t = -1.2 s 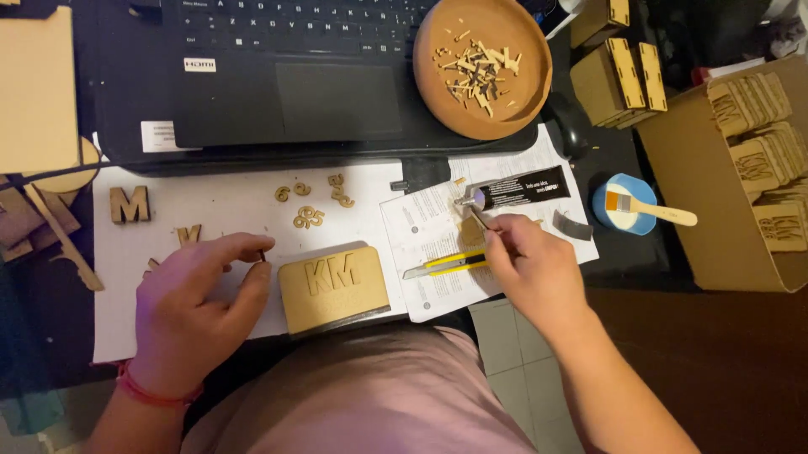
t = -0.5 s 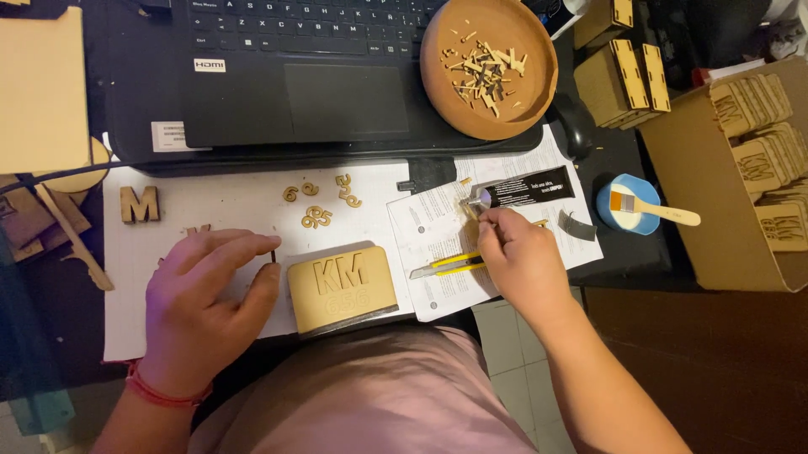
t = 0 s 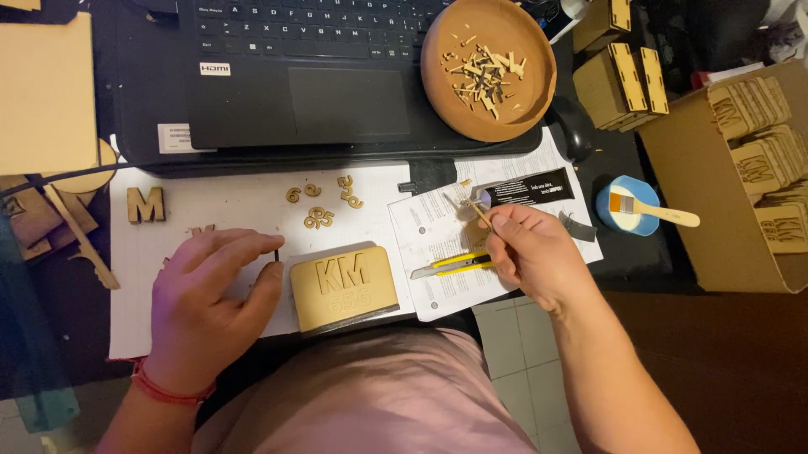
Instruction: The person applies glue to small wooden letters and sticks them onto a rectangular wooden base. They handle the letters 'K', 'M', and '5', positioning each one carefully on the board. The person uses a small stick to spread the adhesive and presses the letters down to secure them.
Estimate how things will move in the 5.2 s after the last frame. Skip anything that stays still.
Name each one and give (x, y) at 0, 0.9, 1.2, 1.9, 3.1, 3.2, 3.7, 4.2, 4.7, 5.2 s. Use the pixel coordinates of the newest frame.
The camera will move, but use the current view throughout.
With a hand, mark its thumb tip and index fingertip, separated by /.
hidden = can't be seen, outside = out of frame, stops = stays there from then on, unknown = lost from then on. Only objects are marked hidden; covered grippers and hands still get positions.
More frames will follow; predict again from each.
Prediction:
thin wooden glue stick: (484, 216) (521, 294) (511, 302) (514, 311) (517, 332) (518, 330) (524, 327) (525, 314) stops
small curved wooden letter: (276, 255) (470, 271) (475, 294) (494, 316) (500, 319) (498, 322) (494, 320) stops
left hand: (270, 262)/(277, 243) (458, 288)/(455, 270) (467, 310)/(476, 270) (487, 328)/(494, 295) (490, 330)/(503, 302) (490, 334)/(503, 304) (486, 332)/(501, 301) stops
right hand: (496, 217)/(485, 226) (554, 304)/(533, 300) (545, 314)/(523, 311) (547, 325)/(529, 323) (549, 345)/(537, 345) (549, 342)/(539, 344) (558, 339)/(548, 341) (559, 333)/(554, 329) (561, 335)/(554, 330) (568, 331)/(555, 328)

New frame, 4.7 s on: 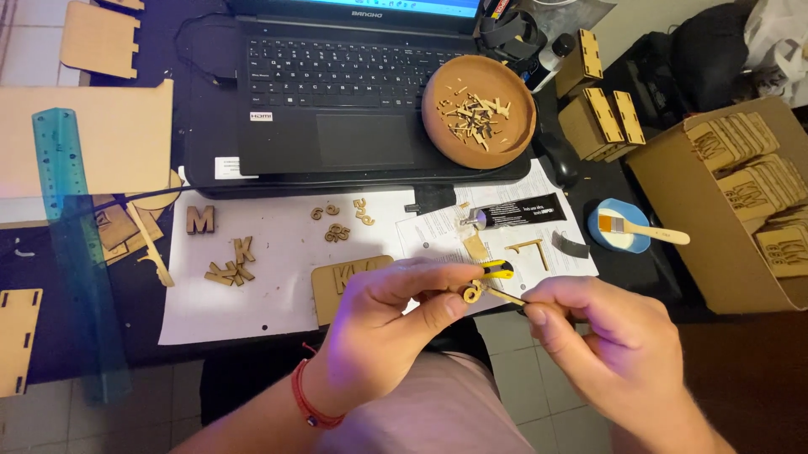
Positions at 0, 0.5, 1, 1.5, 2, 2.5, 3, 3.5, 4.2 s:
thin wooden glue stick: (506, 296) (509, 295) (493, 294) (519, 249) (514, 275) (487, 293) (480, 303) (489, 315) (469, 323)
small curved wooden letter: (472, 293) (471, 293) (471, 299) (465, 295) (323, 287) (341, 299) (344, 296) (332, 303) (341, 302)
left hand: (463, 301)/(480, 275) (464, 301)/(481, 273) (459, 302)/(488, 281) (451, 298)/(476, 280) (316, 294)/(327, 281) (328, 308)/(318, 330) (331, 308)/(320, 328) (329, 316)/(309, 326) (342, 308)/(334, 298)
right hand: (536, 311)/(531, 308) (540, 304)/(531, 305) (516, 297)/(507, 294) (542, 255)/(533, 257) (525, 276)/(521, 283) (498, 294)/(495, 297) (494, 301)/(491, 303) (504, 313)/(498, 313) (484, 318)/(478, 322)

